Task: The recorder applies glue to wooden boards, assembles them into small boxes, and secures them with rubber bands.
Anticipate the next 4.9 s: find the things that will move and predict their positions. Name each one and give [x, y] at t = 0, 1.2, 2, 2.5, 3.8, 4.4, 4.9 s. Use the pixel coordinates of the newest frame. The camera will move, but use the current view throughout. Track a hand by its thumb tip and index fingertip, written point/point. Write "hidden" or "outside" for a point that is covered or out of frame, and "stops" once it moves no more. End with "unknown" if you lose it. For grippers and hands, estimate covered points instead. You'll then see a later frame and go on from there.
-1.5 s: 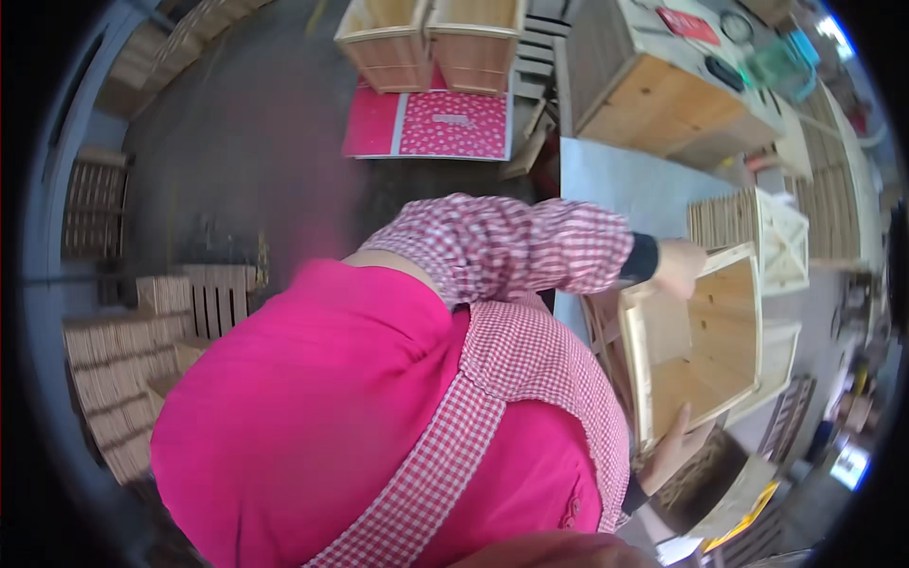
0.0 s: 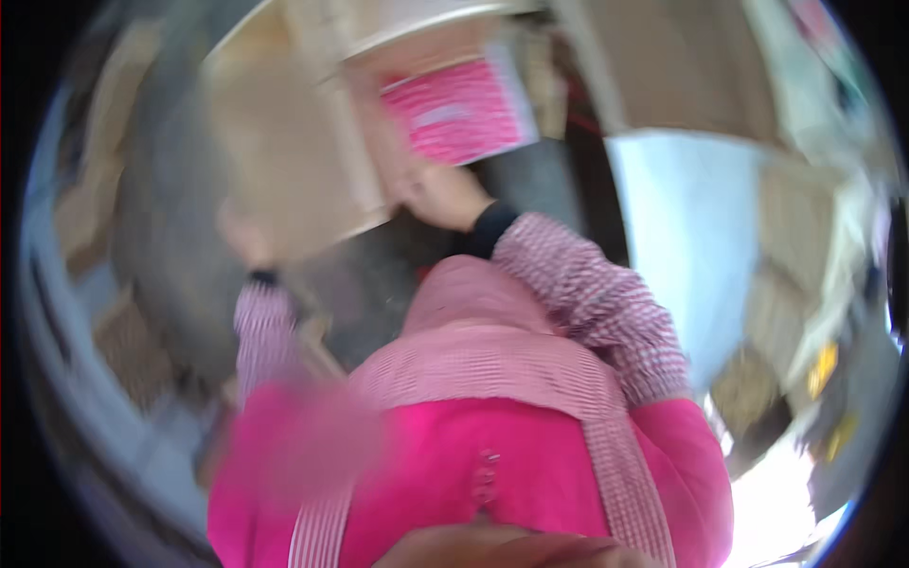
open wooden box: [298, 142] hidden [308, 177] stops
pale grooved wooden board: hidden [808, 314] [765, 409] [678, 334] [639, 282] stops
knotty grooved wooden board: hidden [797, 299] [725, 341] [670, 366] hidden [647, 323] [647, 326]
white glue bottle with green nozzle: hidden [680, 399] [680, 399] [680, 399] [680, 399] [688, 392] [711, 357]
left hand: [251, 206]/[236, 201] [520, 313]/[514, 307] [613, 327]/[621, 317] [656, 327]/[661, 310] [593, 284]/[596, 265] stops
right hand: [401, 193]/[402, 165] [765, 333]/[791, 317] [719, 418]/[731, 424] [630, 369]/[640, 358] [690, 303]/[702, 299] [686, 383]/[684, 395] [715, 352]/[715, 355]

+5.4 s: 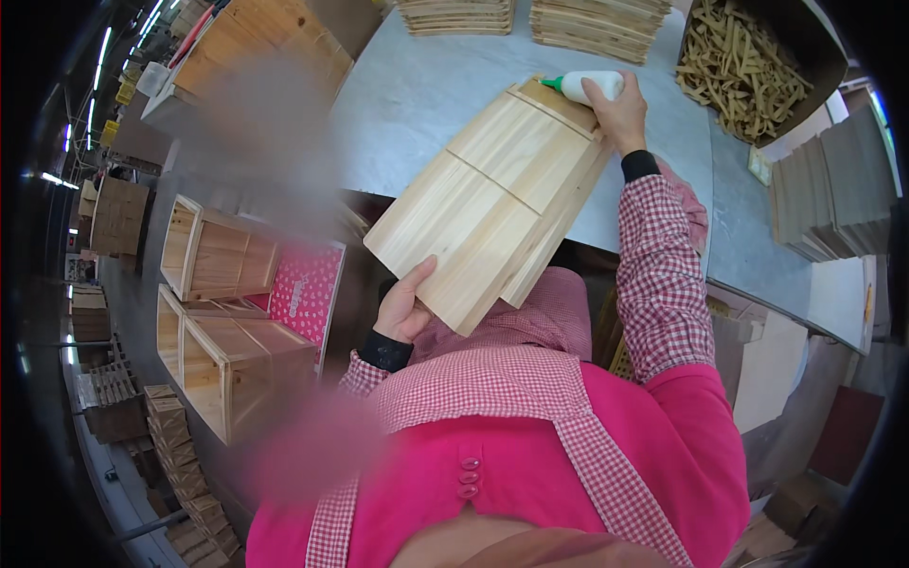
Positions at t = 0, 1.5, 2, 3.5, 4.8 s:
pale grooved wooden board: [476, 203] [479, 200] [473, 210] [487, 191] [449, 142]
knotty grooved wooden board: [558, 220] [530, 232] [508, 280] [554, 241] [554, 241]
white glue bottle with green nozzle: [589, 87] [636, 137] [506, 148] [659, 158] [551, 270]
left hand: [432, 260]/[437, 251] [447, 254]/[452, 244] [451, 251]/[458, 240] [429, 241]/[442, 231] [412, 183]/[418, 165]
right hand: [585, 81]/[614, 74] [631, 136]/[653, 118] [505, 148]/[531, 125] [670, 148]/[678, 152] [565, 270]/[589, 238]

